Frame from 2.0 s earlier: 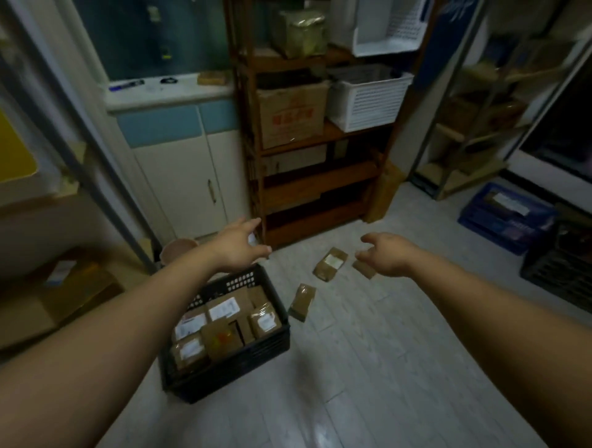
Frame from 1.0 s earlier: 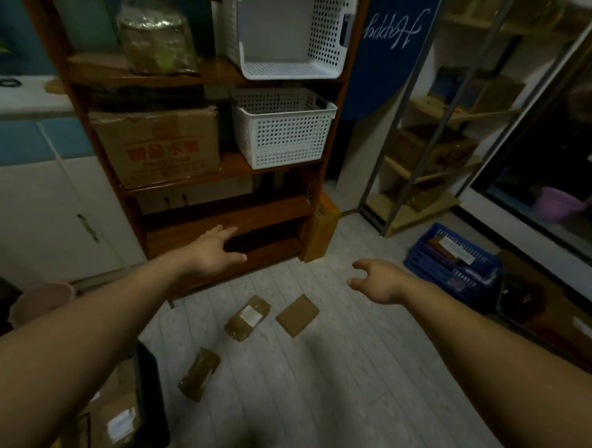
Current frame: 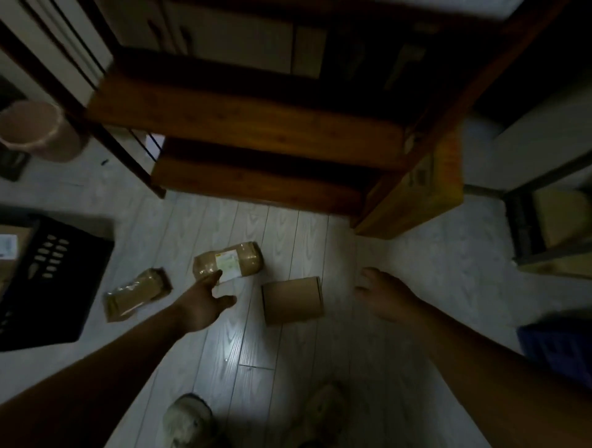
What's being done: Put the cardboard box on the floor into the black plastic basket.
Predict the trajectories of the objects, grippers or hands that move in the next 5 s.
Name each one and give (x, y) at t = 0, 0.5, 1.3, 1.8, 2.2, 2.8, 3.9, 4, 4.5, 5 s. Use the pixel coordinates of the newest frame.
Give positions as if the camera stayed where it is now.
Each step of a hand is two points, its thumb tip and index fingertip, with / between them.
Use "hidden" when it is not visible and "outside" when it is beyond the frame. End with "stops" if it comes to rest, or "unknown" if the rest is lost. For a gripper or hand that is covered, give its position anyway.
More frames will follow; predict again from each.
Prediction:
flat plain cardboard box: (292, 300) (290, 299) (185, 239) outside hidden outside (13, 248) (24, 248) (28, 245) (48, 246)
left hand: (236, 294)/(218, 266) (277, 308)/(265, 301) (68, 287)/(47, 216) unknown
right hand: (352, 283)/(362, 264) (307, 304)/(325, 291) (222, 276)/(262, 217) unknown

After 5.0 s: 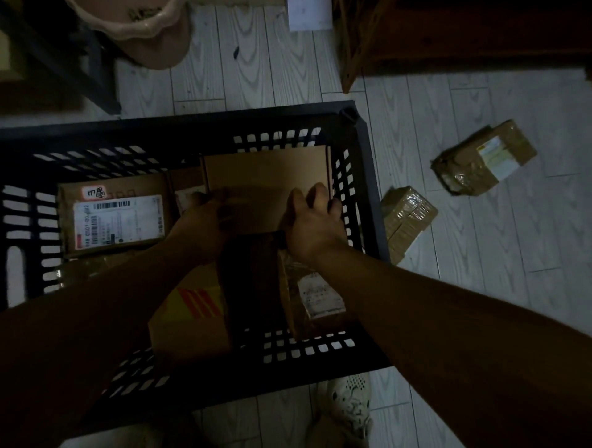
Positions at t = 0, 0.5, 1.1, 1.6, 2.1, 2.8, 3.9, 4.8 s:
small taped cardboard box: (406, 222) (406, 222) (406, 222) (406, 222) (400, 226) outside (14, 390) (105, 208)
left hand: (241, 221)/(225, 193) (239, 223)/(213, 169) (468, 217)/(405, 137) (484, 191)/(431, 183) (404, 233)/(380, 241) (552, 192)/(524, 146) outside (83, 245)/(76, 189)
right hand: (284, 233)/(295, 186) (329, 193)/(333, 163) outside (537, 169)/(523, 141) (417, 222)/(409, 193) outside outside/(146, 271) (141, 233)/(143, 171)

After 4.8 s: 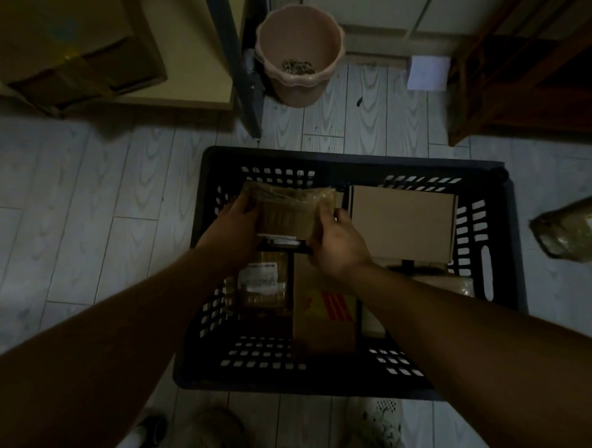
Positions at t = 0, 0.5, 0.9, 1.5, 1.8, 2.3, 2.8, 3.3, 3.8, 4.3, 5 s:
small taped cardboard box: (289, 214) (277, 198) (294, 210) (259, 265) (261, 290) (241, 303) (238, 297) (243, 303) stops
left hand: (264, 240)/(266, 195) (257, 237)/(255, 192) (282, 249)/(280, 186) (295, 334)/(258, 268) (285, 351)/(257, 290) (261, 330)/(232, 269) (233, 323)/(226, 269) (226, 347)/(210, 280) (376, 357)/(322, 245) outside outside
right hand: (309, 238)/(320, 191) (301, 218)/(306, 178) (324, 223)/(324, 187) (278, 270)/(259, 229) (284, 290)/(262, 251) (252, 289)/(237, 250) (261, 310)/(253, 247) (277, 309)/(285, 227) outside outside outside

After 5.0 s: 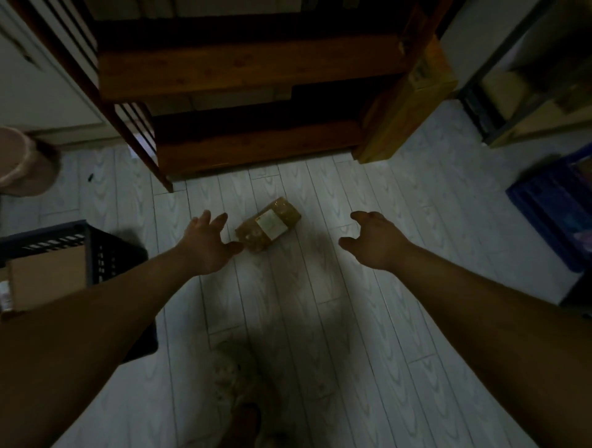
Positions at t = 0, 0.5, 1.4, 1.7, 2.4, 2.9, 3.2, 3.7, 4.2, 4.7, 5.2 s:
taped cardboard box with white-green label: (268, 224) (268, 224) (258, 225) (207, 153) hidden hidden hidden hidden outside outside outside
left hand: (243, 241)/(222, 208) (242, 227)/(219, 210) (243, 229)/(226, 218) (161, 166)/(132, 131) unknown
right hand: (336, 239)/(353, 210) (299, 205)/(309, 189) (274, 217)/(288, 190) (219, 139)/(253, 106) unknown

